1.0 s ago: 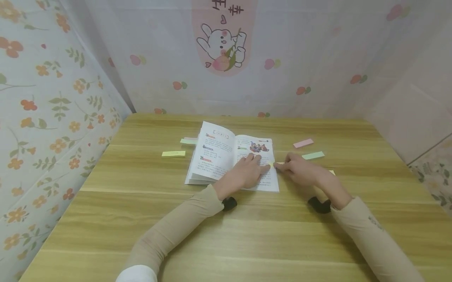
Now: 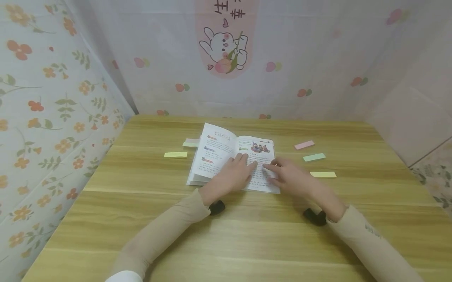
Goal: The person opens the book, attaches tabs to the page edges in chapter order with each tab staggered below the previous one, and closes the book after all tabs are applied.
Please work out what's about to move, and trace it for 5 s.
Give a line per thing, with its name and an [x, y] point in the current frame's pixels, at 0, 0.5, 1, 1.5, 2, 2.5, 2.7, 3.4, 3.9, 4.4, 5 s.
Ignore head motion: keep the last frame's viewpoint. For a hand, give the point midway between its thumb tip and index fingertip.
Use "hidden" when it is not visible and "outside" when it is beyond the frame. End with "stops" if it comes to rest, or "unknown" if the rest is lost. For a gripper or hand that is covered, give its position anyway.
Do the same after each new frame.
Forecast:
left hand: [257, 169] [241, 172] [230, 174] [230, 174] [230, 174] [234, 174] [232, 171] [225, 141] [227, 158] [229, 165] [229, 167]
right hand: [268, 174] [269, 186] [272, 190] [270, 184] [268, 174] [261, 161] [257, 158] [237, 161] [232, 172] [233, 163] [234, 143]

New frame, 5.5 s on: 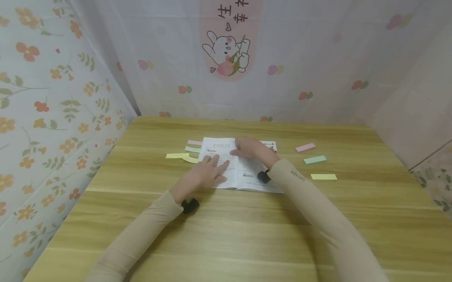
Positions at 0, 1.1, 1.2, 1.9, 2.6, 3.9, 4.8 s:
yellow sticky tab pad: [177, 156] [177, 156] [177, 156] [177, 156] hidden [176, 150] [197, 132]
left hand: [231, 170] [231, 171] [230, 171] [228, 168] [189, 151] [172, 153] [193, 137]
right hand: [235, 149] [233, 186] [234, 186] [238, 187] [238, 186] [239, 187] [257, 148]

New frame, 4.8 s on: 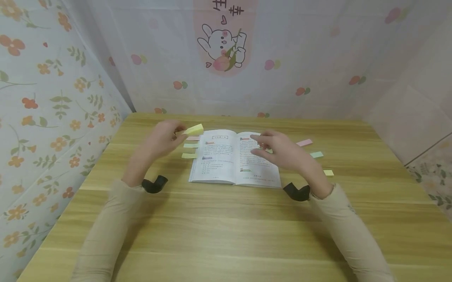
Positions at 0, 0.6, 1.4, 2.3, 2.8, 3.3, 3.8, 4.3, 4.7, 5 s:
yellow sticky tab pad: [193, 129] [227, 152] [231, 158] [231, 154] [247, 149] [273, 158] [295, 169] [322, 181] [329, 192] [331, 196]
single yellow sticky tab: hidden hidden hidden [243, 145] [269, 124] [297, 109] [314, 107] [321, 106] stops
left hand: [188, 134] [224, 154] [230, 161] [228, 155] [244, 153] [270, 161] [291, 170] [314, 184] [322, 193] [323, 197]
right hand: [254, 145] [242, 150] [237, 160] [250, 145] [277, 125] [308, 112] [325, 107] [334, 107] stops

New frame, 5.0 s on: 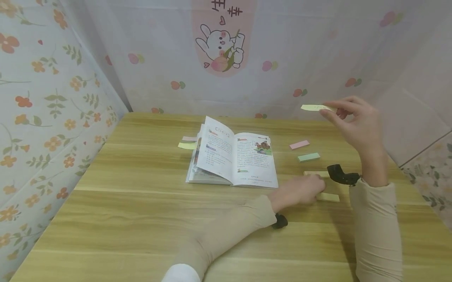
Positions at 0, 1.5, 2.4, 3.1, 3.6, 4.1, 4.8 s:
single yellow sticky tab: [316, 107] [283, 141] [282, 166] [281, 169] [276, 172] [277, 171] hidden
left hand: [320, 197] [270, 169] [266, 177] [270, 179] stops
right hand: [328, 108] [291, 141] [286, 167] [287, 172] [278, 174] [280, 180] [278, 178]

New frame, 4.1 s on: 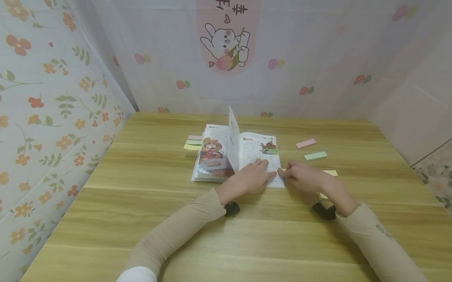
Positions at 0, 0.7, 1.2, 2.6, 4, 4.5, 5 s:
left hand: [275, 178] [274, 179] [267, 171] [217, 160] [200, 169] [201, 154] [218, 147]
right hand: [285, 179] [284, 177] [282, 163] [246, 164] [226, 174] [223, 169] [221, 157]

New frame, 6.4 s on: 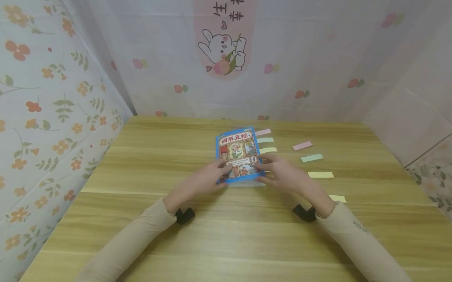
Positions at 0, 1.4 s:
illustrated book with blue cover: [239, 156] [240, 145]
left hand: [233, 176] [235, 161]
right hand: [258, 173] [257, 163]

